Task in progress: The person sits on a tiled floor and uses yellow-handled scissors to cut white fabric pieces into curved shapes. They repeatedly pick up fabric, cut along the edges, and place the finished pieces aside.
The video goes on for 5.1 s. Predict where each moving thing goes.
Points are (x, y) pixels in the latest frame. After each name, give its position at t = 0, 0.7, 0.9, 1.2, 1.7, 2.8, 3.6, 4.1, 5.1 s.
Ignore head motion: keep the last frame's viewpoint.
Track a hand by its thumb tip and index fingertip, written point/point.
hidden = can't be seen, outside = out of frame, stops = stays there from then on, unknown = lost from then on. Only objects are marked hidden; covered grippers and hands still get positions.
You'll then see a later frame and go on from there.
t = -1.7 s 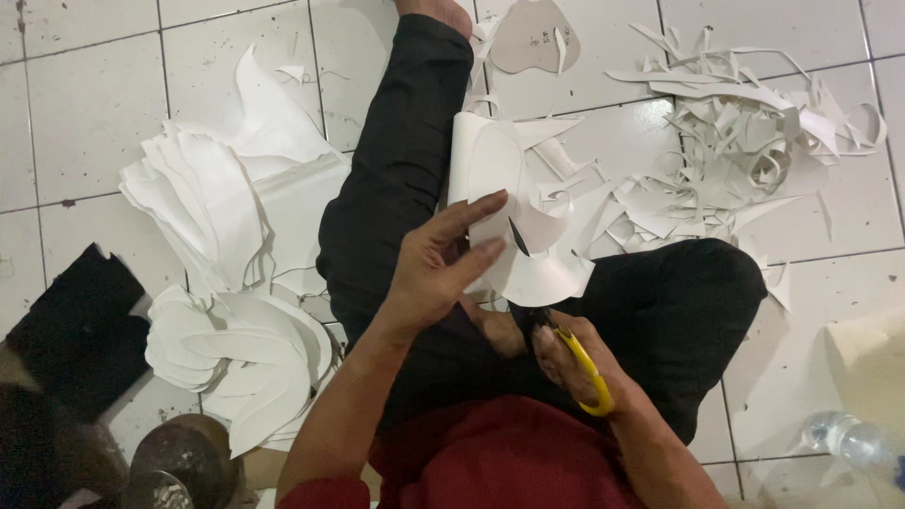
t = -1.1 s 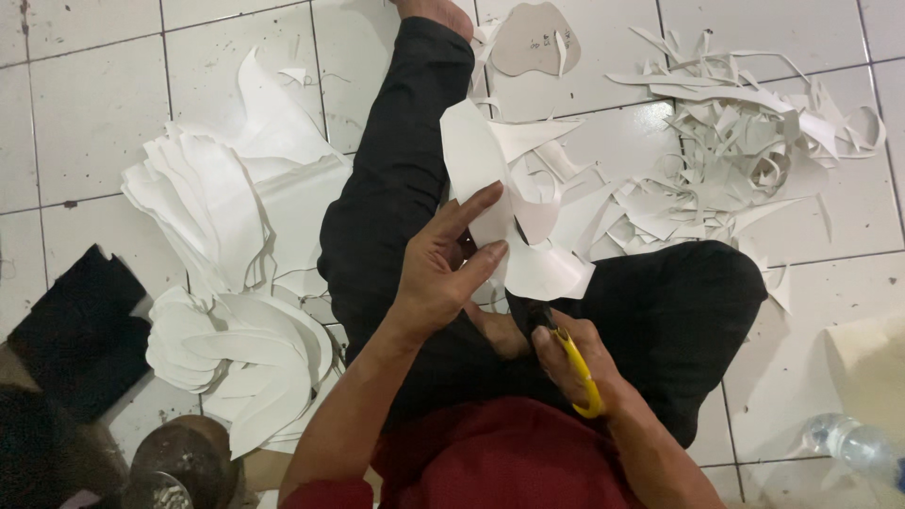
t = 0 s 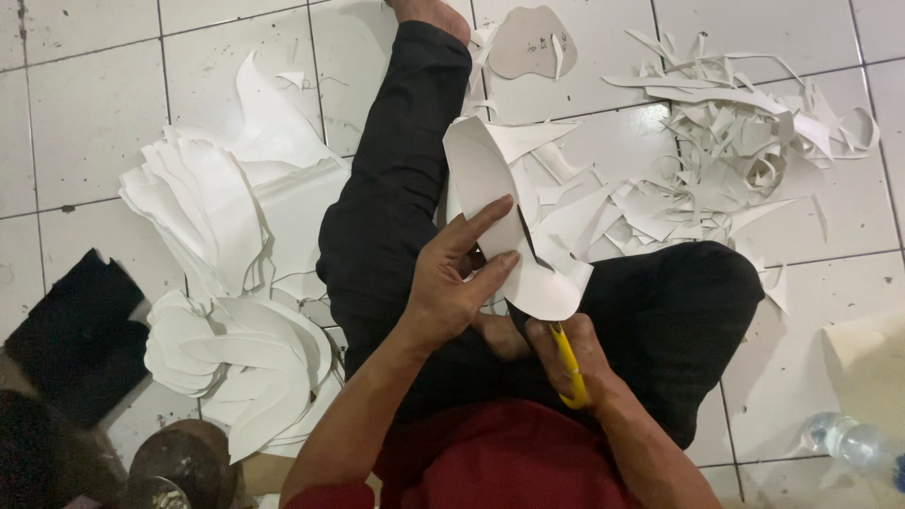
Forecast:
yellow-handled scissors: (552, 311) (560, 308) (559, 308) (546, 303) (561, 304) (568, 305) (564, 304) (520, 395) (629, 258)
curved white fabric piece: (506, 240) (520, 268) (518, 271) (510, 275) (520, 275) (513, 284) (511, 289) (367, 291) (200, 297)
left hand: (514, 255)/(505, 197) (522, 266)/(514, 210) (516, 262)/(509, 209) (508, 243)/(501, 200) (525, 262)/(520, 219) (515, 279)/(525, 230) (502, 284)/(514, 234) (340, 271)/(323, 231) (148, 325)/(134, 297)
right hand: (533, 324)/(526, 318) (519, 312)/(523, 306) (524, 312)/(528, 303) (528, 320)/(530, 306) (541, 302)/(537, 308) (554, 327)/(557, 338) (549, 323)/(555, 331) (511, 412)/(530, 411) (623, 254)/(609, 283)

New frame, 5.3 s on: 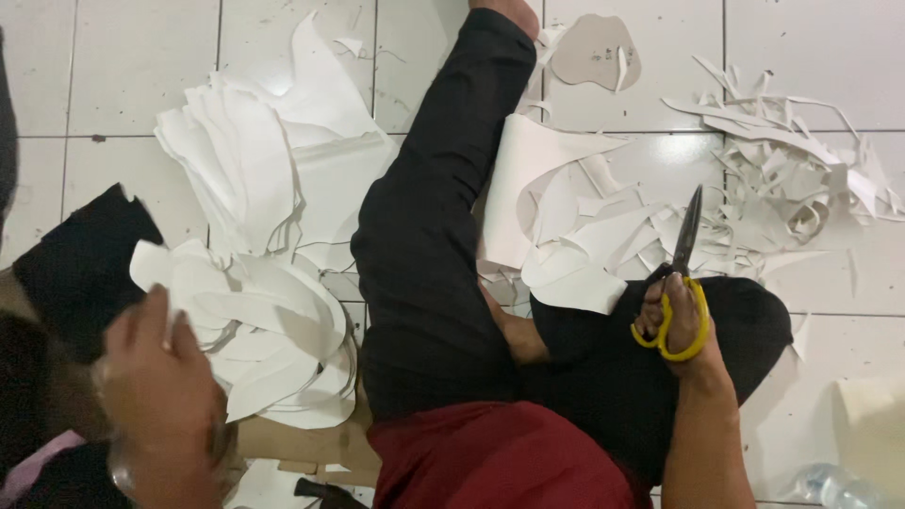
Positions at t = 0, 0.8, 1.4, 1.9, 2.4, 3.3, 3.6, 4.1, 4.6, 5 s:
yellow-handled scissors: (677, 280) (692, 267) (692, 262) (694, 264) (731, 304) (684, 273) (628, 320) (597, 335) (607, 328) (613, 322)
curved white fabric piece: (212, 280) (285, 283) stops
pointed white fabric piece: (580, 264) (580, 264) (580, 264) (571, 241) (555, 293) (580, 260) (521, 175) (528, 188) (531, 182) (545, 192)
left hand: (190, 315)/(160, 283) (507, 234)/(526, 196) (556, 282)/(549, 265) (554, 259)/(536, 232) (585, 312)/(600, 271) (611, 319)/(606, 287) (574, 219)/(557, 163) (597, 231)/(592, 190) (602, 242)/(602, 199) (606, 256)/(608, 199)
right hand: (672, 273)/(651, 297) (693, 259)/(660, 280) (694, 256)/(660, 277) (688, 260)/(658, 278) (690, 299)/(694, 288) (634, 279)/(646, 278) (613, 329)/(592, 327) (582, 346)/(562, 338) (587, 336)/(578, 329) (602, 331)/(582, 334)

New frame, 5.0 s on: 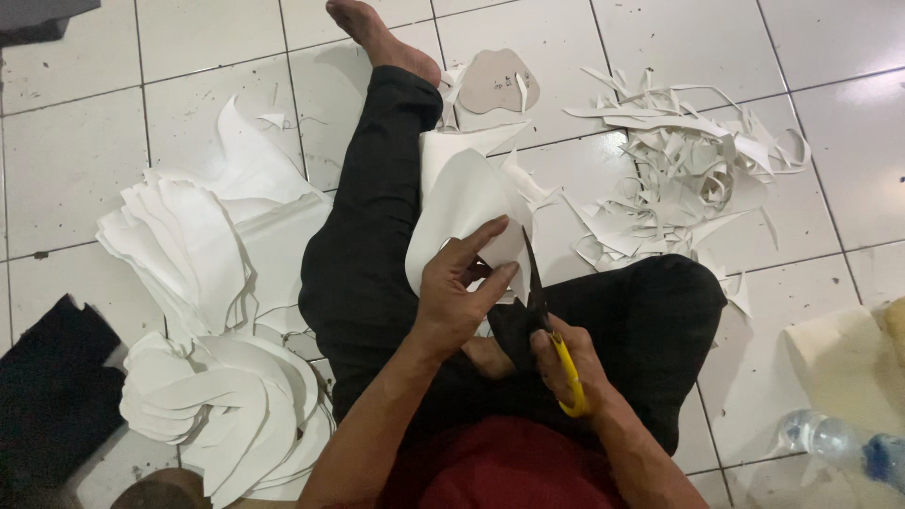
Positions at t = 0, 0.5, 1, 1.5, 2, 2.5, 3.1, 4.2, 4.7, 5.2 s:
yellow-handled scissors: (547, 325) (551, 317) (559, 305) (595, 308) (553, 334) (548, 324) (549, 330) (579, 327) (575, 299) (542, 338)
pointed white fabric piece: (467, 219) (484, 226) (498, 234) (537, 270) (487, 244) (506, 253) (506, 254) (495, 226) (525, 293) (470, 228)
left hand: (513, 268)/(500, 219) (511, 265)/(515, 228) (522, 285)/(528, 244) (507, 270)/(513, 241) (491, 253)/(494, 234) (506, 271)/(507, 224) (500, 286)/(502, 236) (501, 238)/(493, 226) (544, 331)/(522, 276) (485, 253)/(475, 217)
right hand: (538, 336)/(523, 343) (534, 322)/(526, 341) (549, 310)/(536, 339) (550, 320)/(559, 312) (538, 345)/(526, 345) (539, 337)/(523, 343) (544, 344)/(537, 360) (562, 333)/(554, 350) (539, 318)/(549, 331) (537, 351)/(509, 346)

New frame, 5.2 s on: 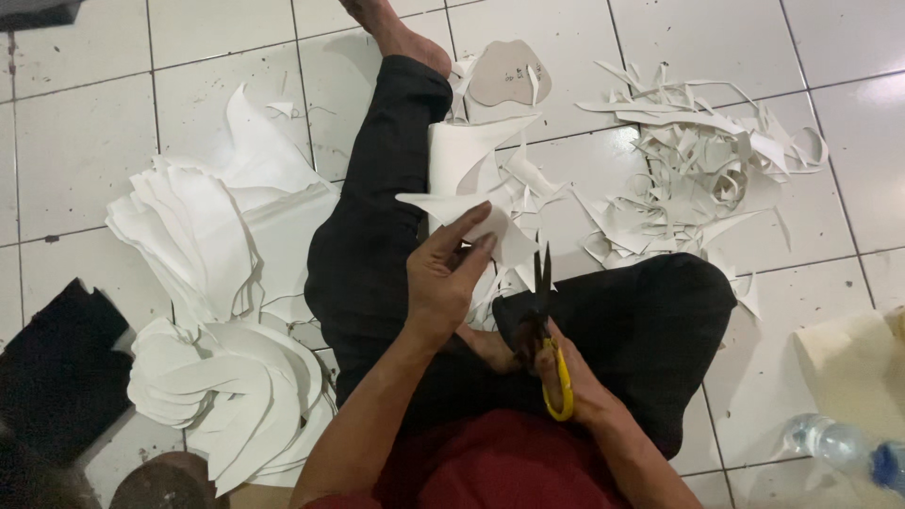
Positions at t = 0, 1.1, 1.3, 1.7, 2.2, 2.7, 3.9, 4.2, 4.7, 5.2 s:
pointed white fabric piece: (478, 219) (499, 232) (495, 225) (492, 230) (491, 219) (490, 216) (501, 197) (492, 193) (492, 202) (513, 212)
left hand: (492, 245)/(483, 208) (518, 253)/(495, 208) (516, 253)/(494, 209) (504, 247)/(488, 209) (522, 259)/(499, 209) (514, 263)/(496, 205) (506, 273)/(500, 208) (504, 273)/(500, 204) (495, 271)/(493, 209) (501, 277)/(504, 213)
right hand: (543, 345)/(514, 340) (532, 328)/(520, 344) (532, 329)/(531, 345) (531, 333)/(524, 346) (543, 330)/(522, 320) (540, 326)/(532, 340) (530, 342)/(518, 342) (535, 341)/(526, 346) (534, 345)/(532, 356) (524, 346)/(519, 338)

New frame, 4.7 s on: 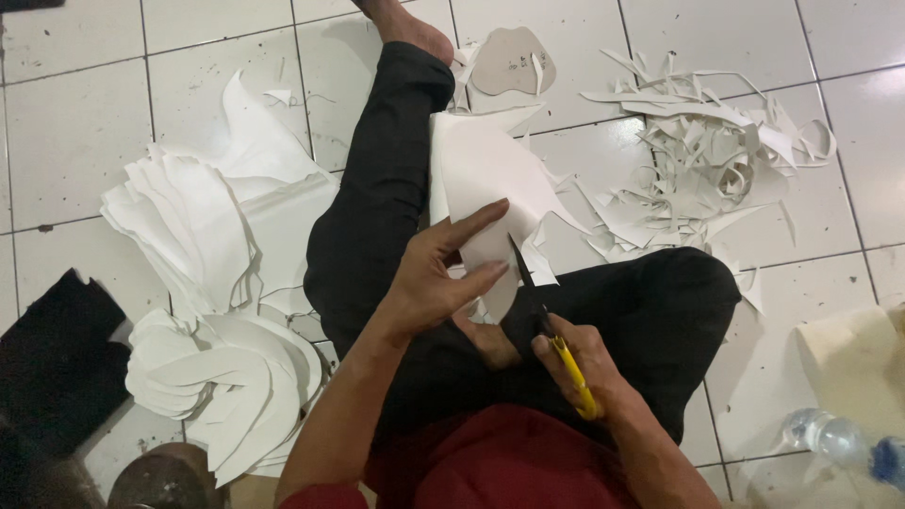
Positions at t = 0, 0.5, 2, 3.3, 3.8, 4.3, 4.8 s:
yellow-handled scissors: (549, 327) (546, 326) (547, 324) (573, 349) (594, 395) (517, 267) (541, 323)
pointed white fabric piece: (498, 195) (519, 206) (516, 245) (519, 263) (515, 271) (520, 257) (511, 245)
left hand: (500, 266)/(499, 203) (506, 272)/(510, 207) (513, 275)/(519, 203) (509, 269)/(522, 208) (504, 265)/(503, 213) (499, 267)/(521, 207) (507, 266)/(507, 203)
right hand: (537, 341)/(535, 351) (527, 341)/(522, 333) (526, 341)/(523, 336) (541, 363)/(532, 357) (530, 347)/(536, 356) (549, 360)/(544, 361) (493, 305)/(489, 316)

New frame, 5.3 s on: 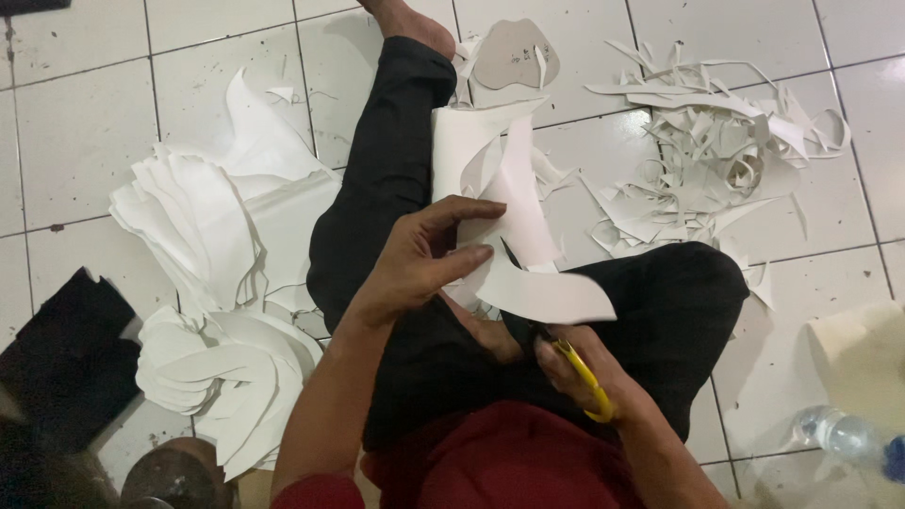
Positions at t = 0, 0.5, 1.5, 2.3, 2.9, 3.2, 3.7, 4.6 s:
yellow-handled scissors: (549, 336) (556, 328) (554, 331) (546, 333) (556, 327) (553, 328) (558, 300) (558, 305)
pointed white fabric piece: (506, 262) (532, 233) (517, 212) (496, 217) (510, 223) (505, 230) (524, 257) (532, 300)
left hand: (489, 250)/(500, 213) (506, 271)/(529, 214) (499, 254)/(510, 197) (493, 240)/(488, 195) (515, 261)/(503, 201) (504, 252)/(495, 203) (527, 266)/(518, 210) (529, 273)/(526, 228)
right hand: (535, 349)/(541, 369) (537, 339)/(533, 354) (535, 340)/(535, 352) (528, 342)/(526, 351) (531, 321)/(536, 350) (532, 321)/(536, 353) (524, 307)/(522, 319) (530, 304)/(520, 297)

